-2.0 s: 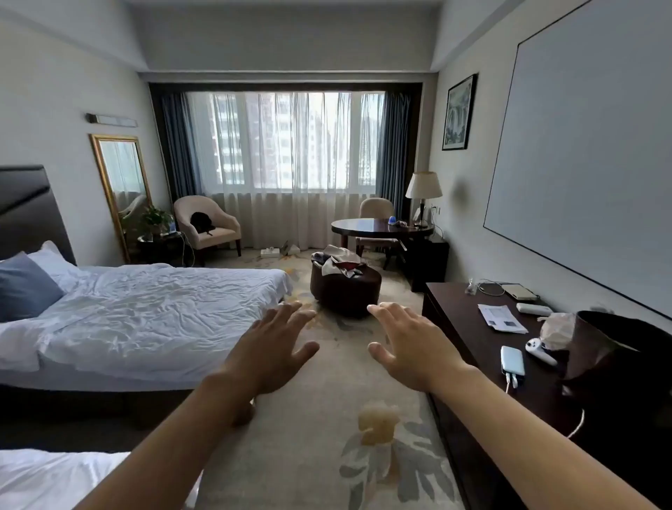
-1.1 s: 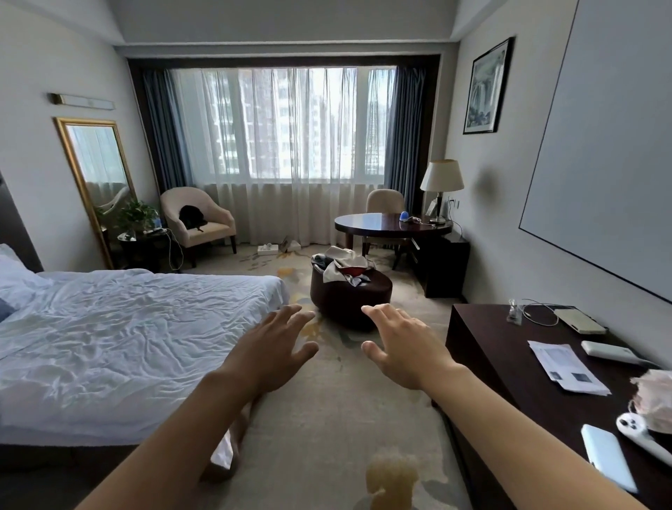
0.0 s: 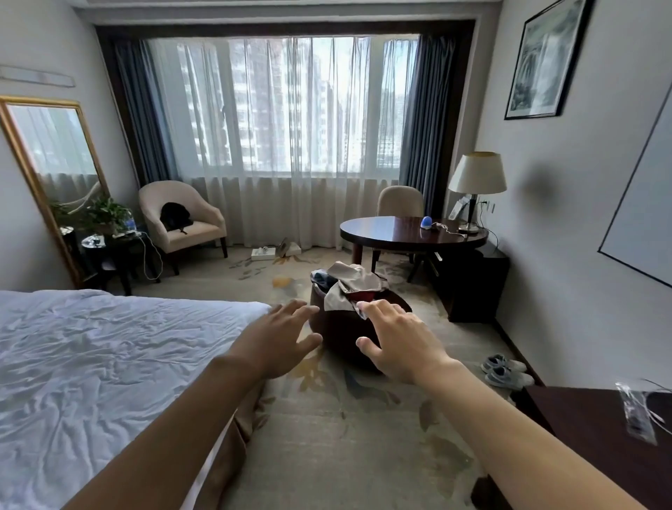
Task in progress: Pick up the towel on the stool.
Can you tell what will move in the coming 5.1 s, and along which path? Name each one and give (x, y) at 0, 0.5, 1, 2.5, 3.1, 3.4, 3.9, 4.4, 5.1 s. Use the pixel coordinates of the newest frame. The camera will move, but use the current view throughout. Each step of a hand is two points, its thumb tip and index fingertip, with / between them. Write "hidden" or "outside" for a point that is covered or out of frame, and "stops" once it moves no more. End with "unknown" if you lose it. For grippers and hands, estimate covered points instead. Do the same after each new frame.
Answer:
light grey towel with red and blue parts: (350, 284) (350, 284) (350, 284) (350, 284) (350, 284) (352, 285) (349, 278) (348, 277) (330, 259)
left hand: (321, 333)/(319, 301) (323, 272)/(322, 256) (333, 240)/(330, 230) (337, 215)/(337, 213) (347, 265)/(351, 259) (351, 275)/(357, 267) (345, 265)/(349, 268) (343, 267)/(348, 269) (320, 249)/(324, 248)
right hand: (357, 336)/(358, 300) (342, 274)/(345, 255) (346, 238)/(346, 224) (345, 218)/(347, 214) (352, 266)/(357, 261) (355, 278)/(357, 274) (352, 274)/(356, 266) (352, 268)/(351, 265) (335, 252)/(330, 251)

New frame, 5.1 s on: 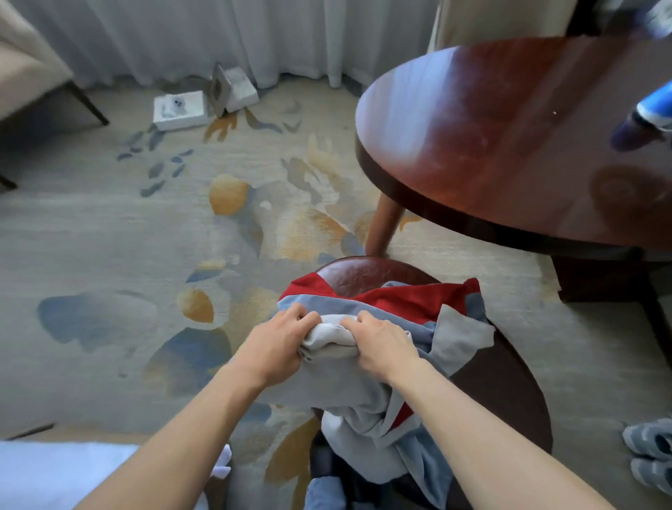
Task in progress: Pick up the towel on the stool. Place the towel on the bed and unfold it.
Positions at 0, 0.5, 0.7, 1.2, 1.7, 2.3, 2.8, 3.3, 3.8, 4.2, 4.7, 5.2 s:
light grey towel with red and blue parts: (341, 384) (173, 484) outside outside hidden outside outside outside stops
left hand: (297, 344)/(313, 329) outside/(88, 459) outside unknown
right hand: (358, 342)/(339, 324) (177, 425)/(149, 424) outside outside unknown

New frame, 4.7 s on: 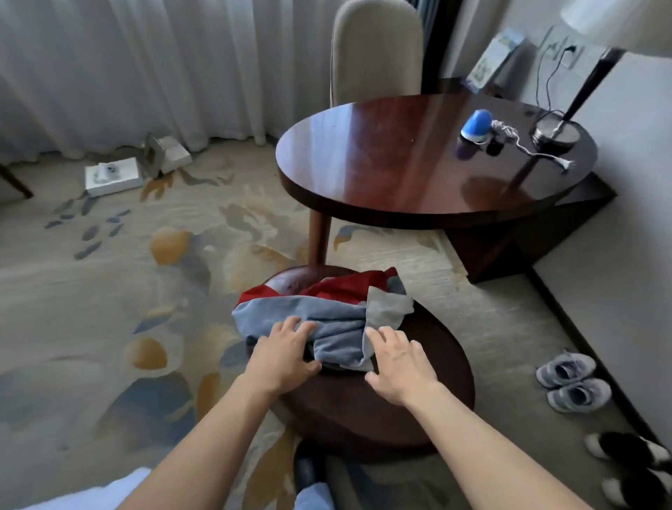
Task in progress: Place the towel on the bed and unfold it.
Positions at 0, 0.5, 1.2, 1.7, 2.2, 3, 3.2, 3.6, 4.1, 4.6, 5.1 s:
blue towel with red stripe: (328, 315) (328, 315) (334, 320) (314, 301) (221, 351) hidden hidden hidden hidden hidden hidden
left hand: (319, 363)/(315, 326) (324, 322)/(303, 292) (322, 321)/(333, 303) (296, 298)/(309, 283) (185, 373)/(186, 325) unknown
right hand: (365, 369)/(368, 325) (357, 333)/(358, 293) (356, 327)/(345, 309) (336, 302)/(323, 287) (248, 335)/(213, 324) unknown

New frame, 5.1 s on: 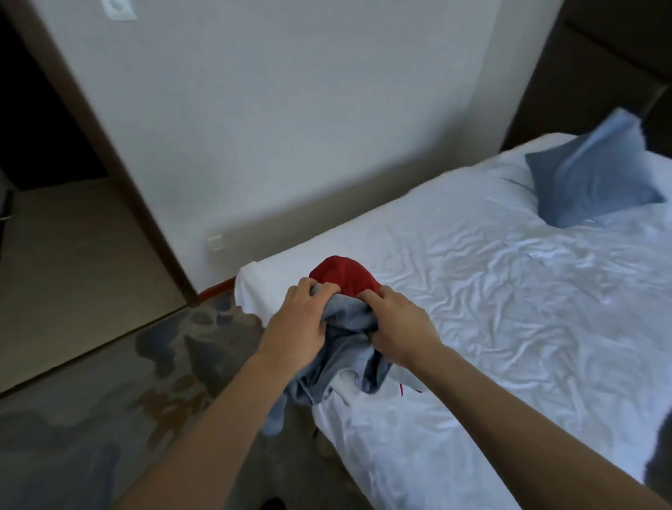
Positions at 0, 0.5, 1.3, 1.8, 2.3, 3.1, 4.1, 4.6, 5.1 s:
blue towel with red stripe: (344, 328) (407, 278) (388, 324) (381, 295) (377, 308) (371, 285) (352, 276) (343, 259) (337, 257)
left hand: (324, 309)/(336, 284) (396, 257)/(417, 250) (381, 322)/(399, 312) (367, 270)/(372, 269) (367, 277)/(372, 278) (366, 248)/(367, 247) (335, 256)/(333, 254) (321, 236)/(319, 234) (311, 238)/(309, 237)
right hand: (370, 326)/(359, 297) (430, 293)/(431, 270) (390, 337)/(406, 319) (382, 275)/(391, 273) (380, 285)/(379, 285) (373, 250)/(376, 254) (344, 251)/(342, 251) (338, 233)/(336, 236) (328, 236)/(327, 236)

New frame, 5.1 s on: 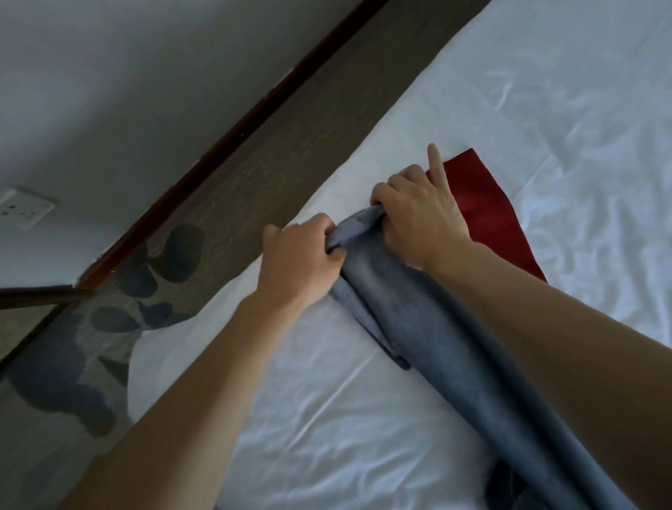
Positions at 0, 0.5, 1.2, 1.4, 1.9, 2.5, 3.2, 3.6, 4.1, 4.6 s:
blue towel with red stripe: (462, 342) (411, 303) (418, 291) (419, 291) (467, 325) (427, 314) (427, 335) (452, 367) (480, 372) (500, 382)
left hand: (339, 235)/(334, 238) (308, 218)/(294, 206) (316, 174)/(314, 174) (318, 175)/(310, 165) (314, 266)/(296, 255) (242, 227)/(249, 218) (243, 261)/(244, 256) (272, 284)/(274, 277) (341, 318)/(341, 320) (410, 370)/(409, 369)
right hand: (391, 212)/(385, 208) (326, 204)/(316, 185) (357, 156)/(357, 156) (360, 148)/(357, 138) (328, 317)/(336, 305) (270, 250)/(289, 271) (293, 282)/(290, 294) (313, 325)/(301, 323) (432, 380)/(434, 354) (474, 405)/(463, 387)

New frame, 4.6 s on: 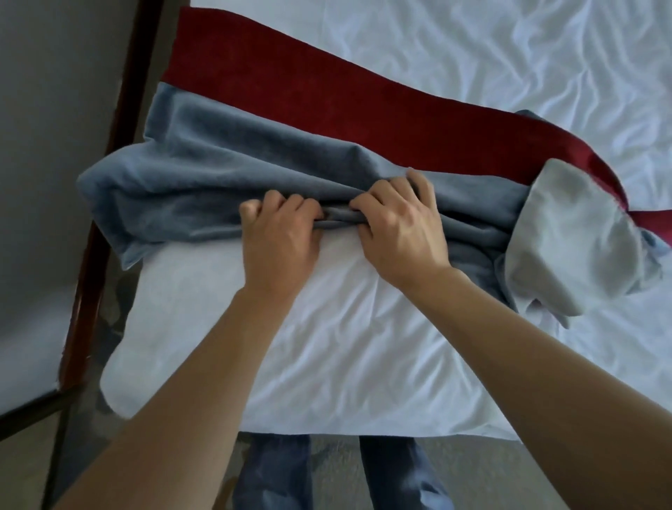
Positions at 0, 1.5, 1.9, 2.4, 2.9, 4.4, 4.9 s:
blue towel with red stripe: (383, 179) (514, 206) (592, 224) (568, 223) (623, 233) outside outside
left hand: (313, 221)/(313, 221) (638, 289)/(631, 280) outside outside outside outside outside
right hand: (377, 212)/(364, 206) (663, 289)/(667, 306) outside outside outside outside outside

